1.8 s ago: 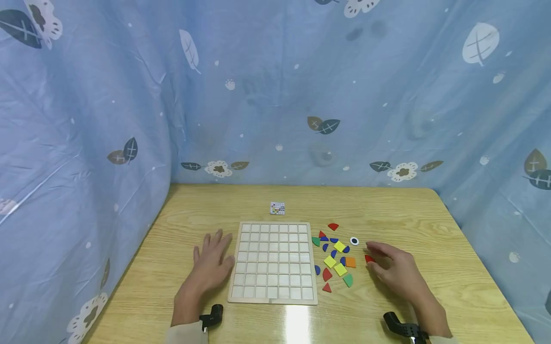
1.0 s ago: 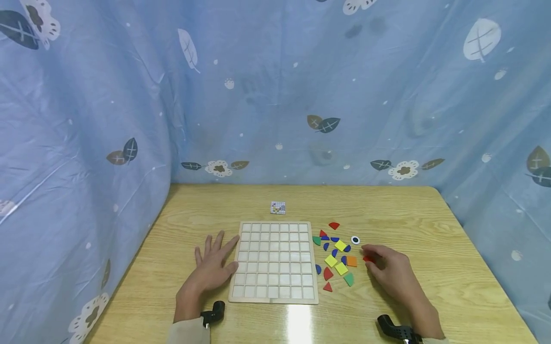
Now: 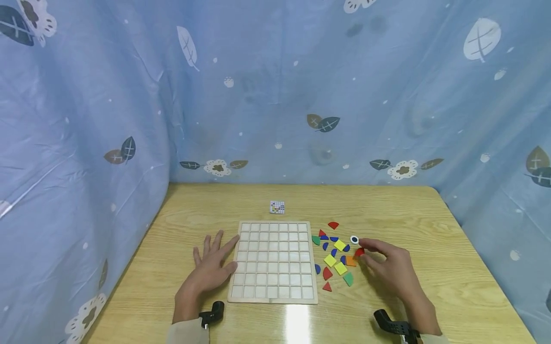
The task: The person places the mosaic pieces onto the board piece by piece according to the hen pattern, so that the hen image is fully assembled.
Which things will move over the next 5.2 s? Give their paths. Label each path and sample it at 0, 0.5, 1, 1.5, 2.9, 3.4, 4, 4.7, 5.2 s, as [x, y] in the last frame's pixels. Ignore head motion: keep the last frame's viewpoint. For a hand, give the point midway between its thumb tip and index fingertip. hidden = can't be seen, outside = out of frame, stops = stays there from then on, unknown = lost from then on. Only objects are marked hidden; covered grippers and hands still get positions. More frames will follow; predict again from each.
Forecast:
red quarter-circle piece: [359, 252] [307, 229] [271, 224] [254, 233] stops
right hand: [362, 250] [310, 228] [272, 222] [253, 231] [290, 240] [351, 239] [360, 238] [356, 237] [351, 235]

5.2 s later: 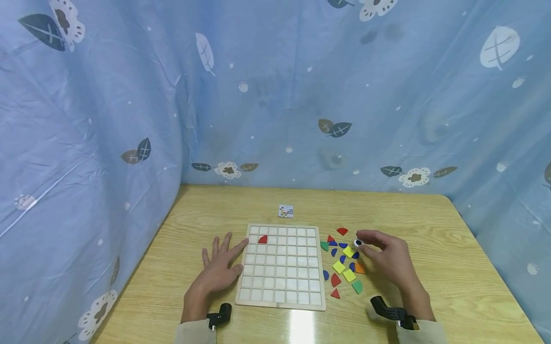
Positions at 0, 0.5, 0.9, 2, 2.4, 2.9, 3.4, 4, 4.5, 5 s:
white eye piece with black dot: [358, 243] [324, 232] [297, 232] [261, 247] stops
right hand: [361, 241] [326, 233] [297, 232] [259, 247] [260, 247] [267, 251] [323, 254] [361, 262] [345, 244] [330, 236]

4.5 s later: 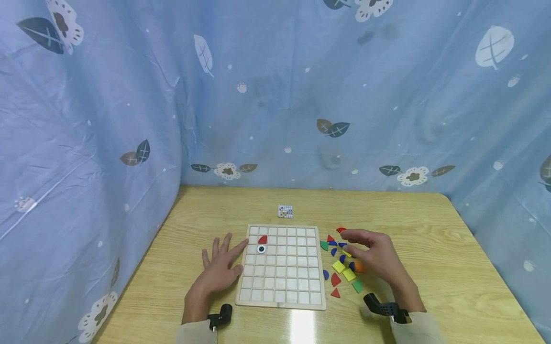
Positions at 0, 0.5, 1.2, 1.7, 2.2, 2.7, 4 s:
red triangle piece: [331, 239] [331, 239] [330, 238] [329, 241] [330, 242] [318, 243] [255, 246]
right hand: [345, 243] [330, 235] [333, 236] [329, 239] [330, 239] [319, 242] [253, 243]

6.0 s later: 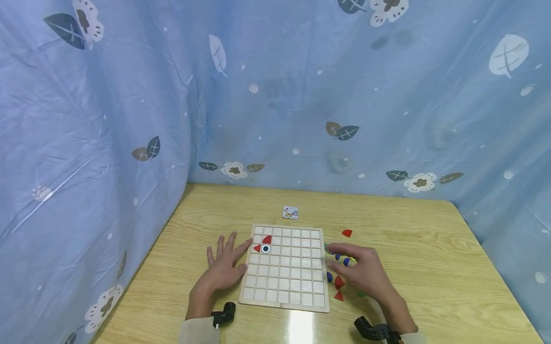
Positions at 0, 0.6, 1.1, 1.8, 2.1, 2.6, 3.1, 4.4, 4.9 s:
yellow square piece: [352, 278] [352, 278] [352, 278] [353, 281] [352, 281] [352, 279] [355, 274] [287, 251] [268, 256]
right hand: [329, 258] [366, 281] [358, 277] [361, 285] [362, 280] [356, 281] [359, 275] [290, 251] [270, 256]

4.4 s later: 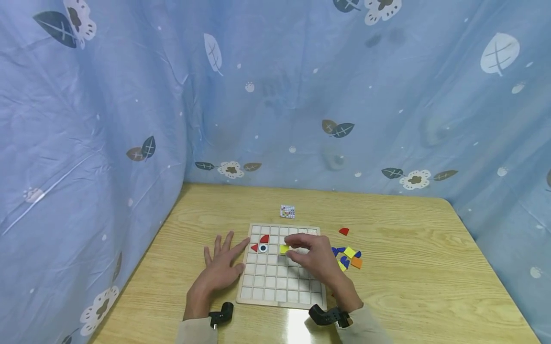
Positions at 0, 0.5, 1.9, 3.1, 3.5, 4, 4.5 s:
yellow square piece: [284, 249] [265, 254] [261, 259] stops
right hand: [287, 249] [267, 255] [261, 261] [350, 259] [358, 263] [360, 259] [353, 252]

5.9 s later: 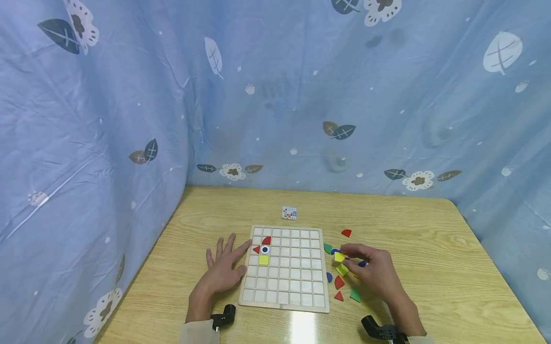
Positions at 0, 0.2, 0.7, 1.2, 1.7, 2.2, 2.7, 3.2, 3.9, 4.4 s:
yellow square piece: [338, 257] [328, 260] [299, 264] [272, 268] [264, 269] stops
right hand: [345, 257] [333, 260] [304, 263] [276, 266] [265, 269] [262, 271] [261, 272] [294, 277] [347, 291] [360, 299]

